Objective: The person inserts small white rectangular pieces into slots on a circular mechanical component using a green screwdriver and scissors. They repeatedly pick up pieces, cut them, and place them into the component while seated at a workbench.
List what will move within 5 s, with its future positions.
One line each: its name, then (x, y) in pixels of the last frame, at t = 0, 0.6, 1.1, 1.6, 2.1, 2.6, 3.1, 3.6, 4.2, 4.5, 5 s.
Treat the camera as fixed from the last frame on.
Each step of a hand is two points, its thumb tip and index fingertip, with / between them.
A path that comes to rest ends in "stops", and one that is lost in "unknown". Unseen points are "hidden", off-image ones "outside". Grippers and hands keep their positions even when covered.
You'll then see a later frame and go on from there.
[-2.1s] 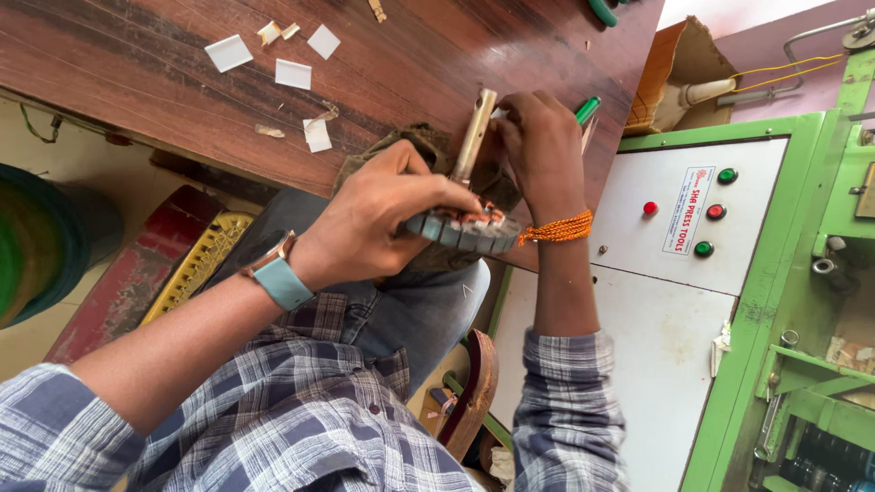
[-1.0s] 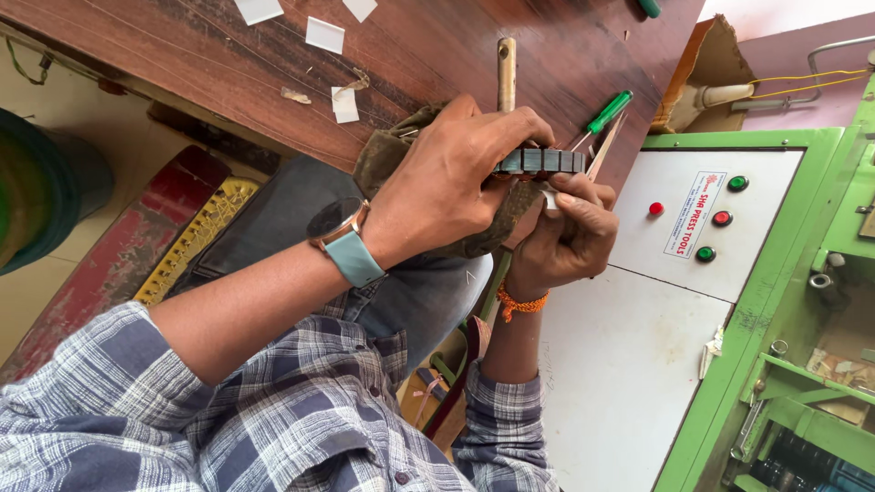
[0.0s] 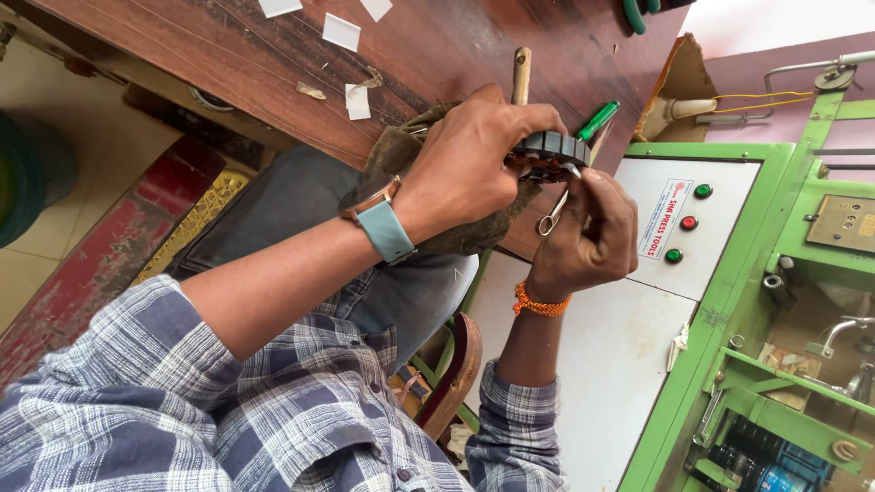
round slotted motor stator with shaft: (536, 152) (536, 156) (531, 164) (530, 158) (530, 158) (533, 170) (519, 198) (501, 230) (491, 243) (494, 241) (514, 205)
small white insulation paper piece: (571, 169) (559, 173) (552, 179) (542, 173) (542, 172) hidden hidden hidden hidden hidden hidden
left hand: (521, 156)/(554, 139) (521, 164)/(552, 141) (520, 175)/(530, 148) (519, 175)/(540, 139) (520, 176)/(522, 147) (524, 188)/(530, 162) (504, 217)/(536, 182) (491, 256)/(521, 209) (479, 263)/(499, 228) (478, 263)/(496, 226) (515, 225)/(533, 184)
right hand: (576, 174)/(592, 174) (565, 181)/(577, 173) (560, 186)/(570, 185) (554, 187)/(560, 179) (546, 183)/(551, 178) (545, 195)/(546, 188) (520, 211)/(575, 201) (500, 245)/(547, 208) (494, 251)/(524, 229) (500, 251)/(522, 236) (532, 218)/(570, 180)

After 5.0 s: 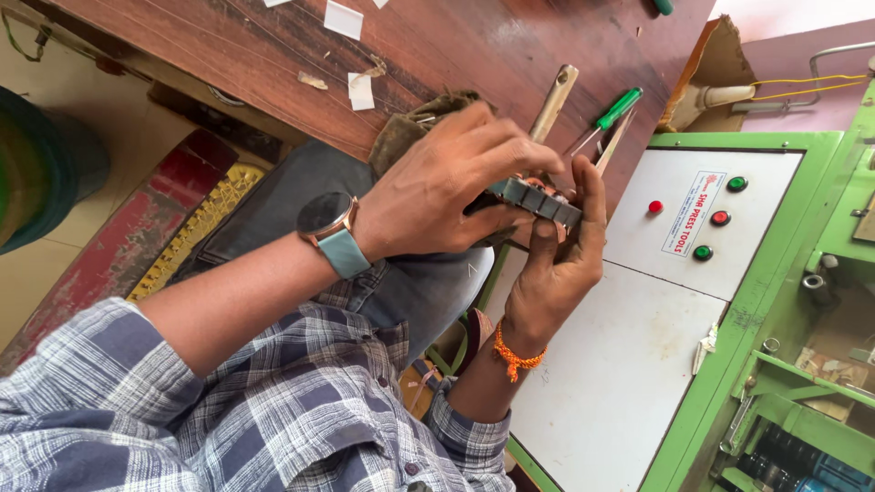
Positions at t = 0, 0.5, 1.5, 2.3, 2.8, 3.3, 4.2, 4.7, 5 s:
round slotted motor stator with shaft: (525, 198) (534, 168) (537, 162) (539, 172) (540, 163) (554, 165) (551, 164) (560, 163) (554, 149)
green screwdriver: (611, 116) (611, 116) (721, 107) (655, 231) (653, 198) (623, 209) (693, 209) (648, 237) (649, 215)
left hand: (526, 219)/(545, 175) (531, 185)/(545, 156) (528, 186)/(537, 135) (532, 194)/(538, 145) (528, 179)/(544, 137) (545, 177)/(568, 131) (544, 180)/(556, 132) (563, 175)/(572, 148) (555, 152)/(562, 125)
right hand: (544, 211)/(588, 171) (550, 182)/(579, 154) (760, 110)/(753, 91) (630, 215)/(699, 207) (616, 185)/(673, 165) (598, 189)/(638, 174) (682, 208)/(738, 175) (632, 210)/(679, 198) (643, 210)/(690, 187)

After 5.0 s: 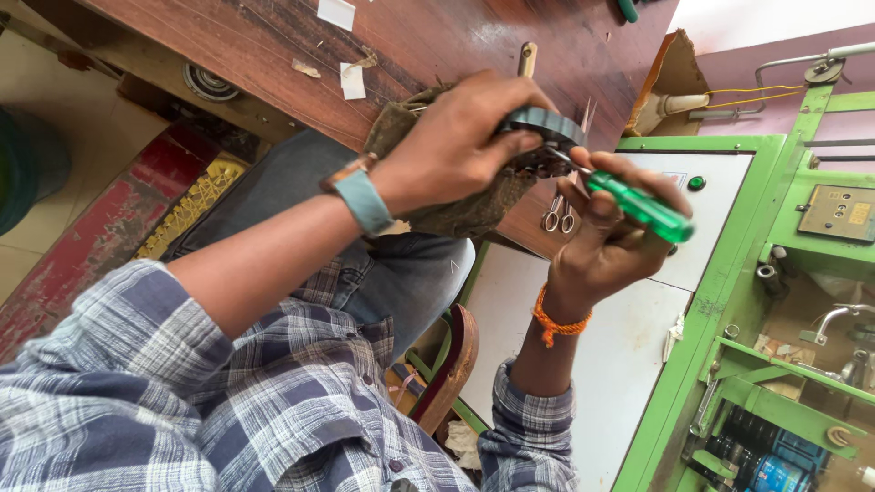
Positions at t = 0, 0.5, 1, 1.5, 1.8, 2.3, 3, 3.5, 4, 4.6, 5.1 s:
round slotted motor stator with shaft: (535, 139) (523, 139) (525, 142) (543, 146) (548, 144) (523, 151) (523, 166) (529, 161) (535, 166) (538, 152) (535, 156)
green screwdriver: (623, 197) (657, 183) (642, 188) (671, 205) (681, 230) (654, 220) (639, 253) (644, 233) (630, 223) (626, 205) (598, 217)
left hand: (536, 142)/(542, 117) (522, 158)/(544, 105) (524, 155)/(541, 125) (512, 153)/(535, 117) (528, 146)/(546, 109) (507, 163)/(527, 119) (510, 177)/(537, 138) (509, 172)/(536, 133) (531, 190)/(558, 149) (533, 165)/(545, 126) (527, 172)/(546, 138)
right hand: (618, 193)/(659, 173) (646, 186)/(681, 159) (623, 184)/(654, 162) (666, 218)/(699, 188) (675, 238)/(712, 211) (642, 221)/(678, 194) (619, 239)/(659, 221) (625, 227)/(661, 206) (606, 211)/(646, 191) (597, 190)/(635, 174) (585, 199)/(605, 177)

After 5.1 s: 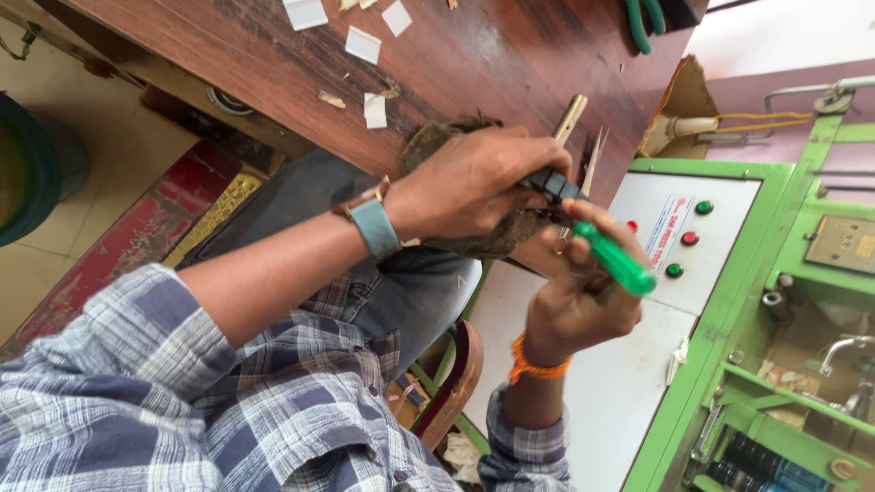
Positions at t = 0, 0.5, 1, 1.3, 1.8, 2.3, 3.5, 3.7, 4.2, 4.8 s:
round slotted motor stator with shaft: (545, 186) (537, 192) (543, 184) (545, 185) (540, 182) (543, 191) (544, 189) (537, 191) (522, 179) (524, 175)
green screwdriver: (606, 250) (648, 253) (646, 258) (630, 245) (649, 264) (653, 264) (627, 254) (605, 262) (644, 256) (633, 240)
left hand: (537, 201)/(557, 170) (528, 211)/(573, 161) (535, 198)/(552, 169) (533, 199)/(548, 169) (532, 196)/(549, 166) (531, 201)/(547, 180) (537, 203)/(552, 177) (530, 204)/(546, 175) (519, 198)/(525, 150) (517, 187)/(540, 150)
right hand: (593, 233)/(613, 212) (642, 254)/(690, 242) (637, 254)/(679, 245) (626, 245)/(667, 235) (638, 262)/(669, 243) (646, 262)/(686, 244) (605, 240)/(637, 229) (592, 248)/(625, 234) (641, 261)/(668, 238) (626, 246)/(656, 219)

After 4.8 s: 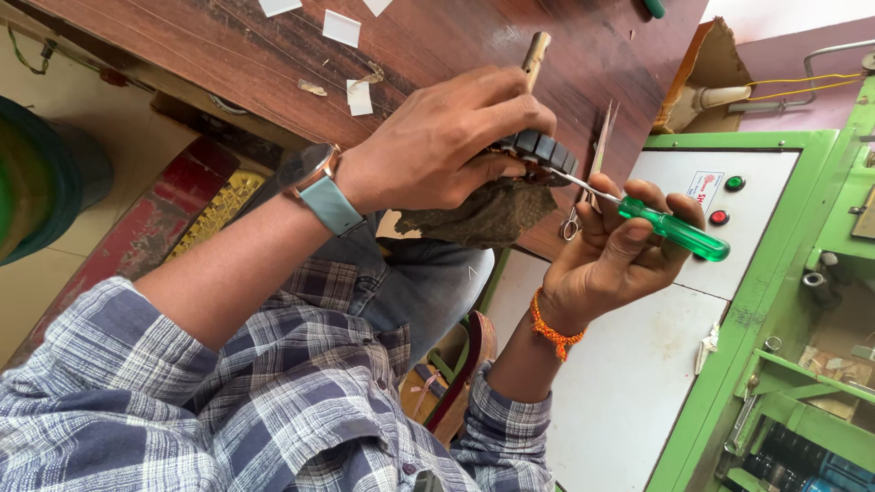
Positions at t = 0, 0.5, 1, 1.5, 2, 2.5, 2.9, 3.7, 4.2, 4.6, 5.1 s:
round slotted motor stator with shaft: (526, 153) (525, 144) (541, 160) (546, 163) (546, 164) (547, 165) (552, 159) (542, 161) (542, 157) stops
green screwdriver: (649, 219) (574, 259) (610, 226) (655, 234) (658, 244) (651, 233) (614, 242) (683, 252) (638, 220) (591, 250) (605, 241)
left hand: (520, 167)/(541, 125) (514, 161)/(525, 118) (512, 160)/(542, 131) (531, 171)/(569, 136) (533, 181)/(551, 140) (534, 183)/(556, 140) (538, 170)/(560, 129) (543, 183)/(542, 121) (532, 172)/(552, 128) (535, 163)/(552, 123) (530, 166)/(541, 123)
right hand: (641, 225)/(675, 194) (571, 231)/(602, 215) (601, 229)/(636, 204) (646, 231)/(686, 204) (643, 241)/(681, 216) (631, 219)/(663, 198) (597, 213)/(631, 196) (659, 249)/(690, 231) (627, 217)/(662, 192) (583, 224)/(613, 208) (591, 231)/(619, 208)

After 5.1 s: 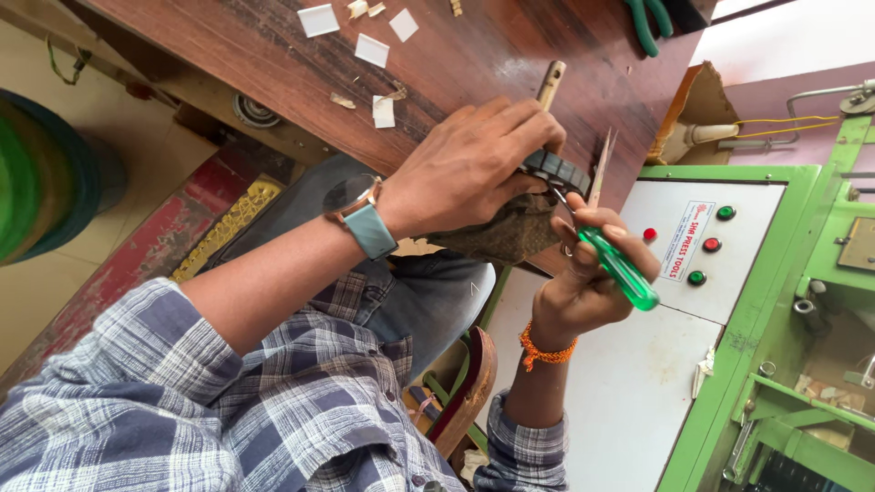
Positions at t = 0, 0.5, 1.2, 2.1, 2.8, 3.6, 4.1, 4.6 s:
round slotted motor stator with shaft: (548, 169) (535, 175) (545, 160) (540, 169) (549, 178) (539, 172) (527, 168) (545, 182)
green screwdriver: (607, 256) (639, 238) (617, 222) (656, 230) (629, 250) (660, 248) (649, 238) (636, 234)
left hand: (537, 184)/(549, 144) (528, 187)/(533, 143) (532, 167)/(535, 139) (531, 182)/(557, 135) (548, 190)/(557, 149) (535, 184)/(543, 139) (523, 184)/(531, 135) (536, 193)/(551, 155)
right hand: (595, 245)/(621, 225) (632, 239)/(654, 215) (601, 214)/(621, 197) (646, 236)/(672, 208) (614, 239)/(618, 210) (646, 247)/(662, 219) (631, 238)/(649, 208) (621, 229)/(625, 212)

